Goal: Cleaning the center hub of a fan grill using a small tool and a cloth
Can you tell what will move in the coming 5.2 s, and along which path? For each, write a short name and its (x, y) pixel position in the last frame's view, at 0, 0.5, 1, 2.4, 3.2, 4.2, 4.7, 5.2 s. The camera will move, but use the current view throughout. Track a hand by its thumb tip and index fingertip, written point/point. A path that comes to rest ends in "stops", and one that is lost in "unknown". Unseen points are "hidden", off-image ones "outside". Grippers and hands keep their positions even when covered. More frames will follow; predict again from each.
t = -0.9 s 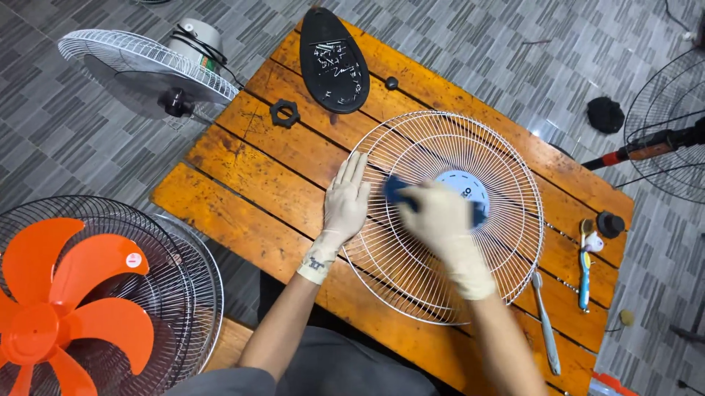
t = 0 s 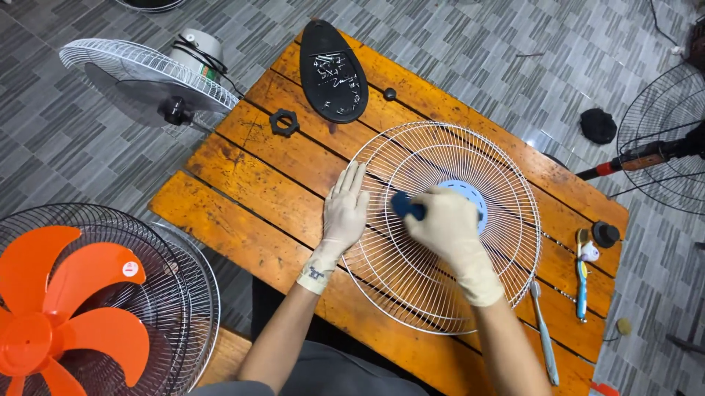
dark blue cloth: (410, 206) (398, 205) (405, 204) (414, 211) (399, 207) (433, 202) (453, 220) (447, 292)
right hand: (409, 217)/(413, 207) (395, 219)/(404, 208) (402, 215)/(411, 205) (411, 222)/(418, 214) (397, 219)/(404, 208) (434, 213)/(435, 202) (443, 230)/(445, 221) (437, 298)/(441, 277)

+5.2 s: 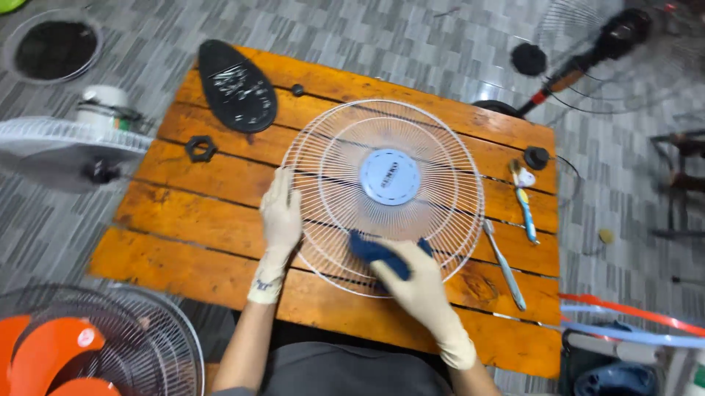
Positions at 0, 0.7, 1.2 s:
dark blue cloth: (381, 255) (469, 309) (469, 318)
left hand: (298, 193)/(290, 169) (460, 333)/(468, 289) (466, 301)/(471, 297)
right hand: (374, 264)/(372, 244) (485, 291)/(486, 273) (486, 322)/(484, 322)

